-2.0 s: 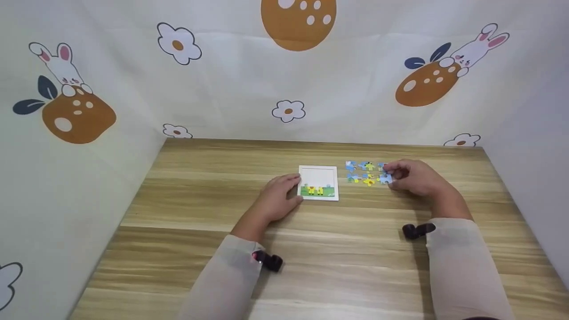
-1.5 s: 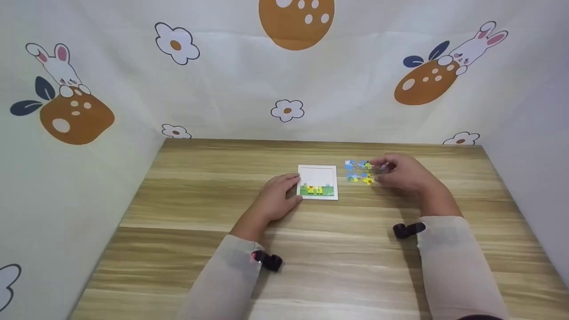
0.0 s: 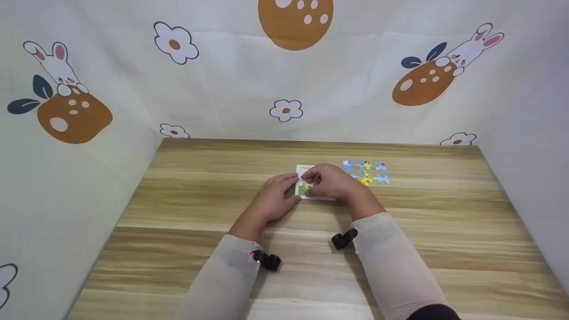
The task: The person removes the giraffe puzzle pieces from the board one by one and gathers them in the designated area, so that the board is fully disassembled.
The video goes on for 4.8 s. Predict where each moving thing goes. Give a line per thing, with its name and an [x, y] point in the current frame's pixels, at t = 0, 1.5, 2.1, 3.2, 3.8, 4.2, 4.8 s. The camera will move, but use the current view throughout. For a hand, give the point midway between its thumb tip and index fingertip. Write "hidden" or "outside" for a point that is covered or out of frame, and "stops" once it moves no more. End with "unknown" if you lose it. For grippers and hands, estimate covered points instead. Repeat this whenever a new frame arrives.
green and yellow corner puzzle piece: [303, 189] [303, 189] [304, 189] [348, 184] [352, 191] stops
right hand: [301, 190] [301, 193] [304, 192] [347, 188] [352, 196] [351, 197] [324, 191]

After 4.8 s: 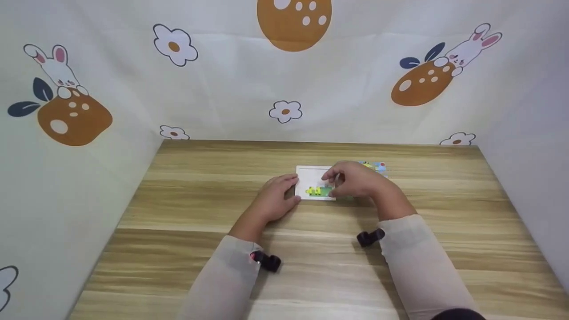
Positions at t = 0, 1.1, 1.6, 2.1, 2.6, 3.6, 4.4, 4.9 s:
giraffe legs puzzle piece: [314, 191] [314, 191] [315, 190] [315, 191] [332, 182] [368, 192] stops
right hand: [324, 191] [310, 198] [312, 196] [312, 196] [330, 187] [368, 195] [362, 190] [331, 189]

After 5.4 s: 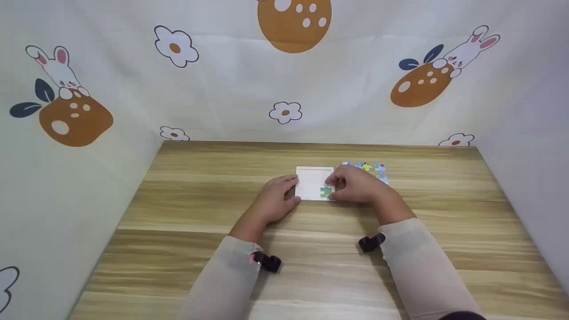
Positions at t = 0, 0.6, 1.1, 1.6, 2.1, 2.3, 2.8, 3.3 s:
green corner puzzle piece: [326, 191] [326, 192] [326, 190] [326, 191] [351, 179] [366, 179] [389, 189] [387, 193]
right hand: [325, 195] [323, 197] [324, 196] [324, 196] [350, 184] [365, 184] [386, 193] [385, 196]

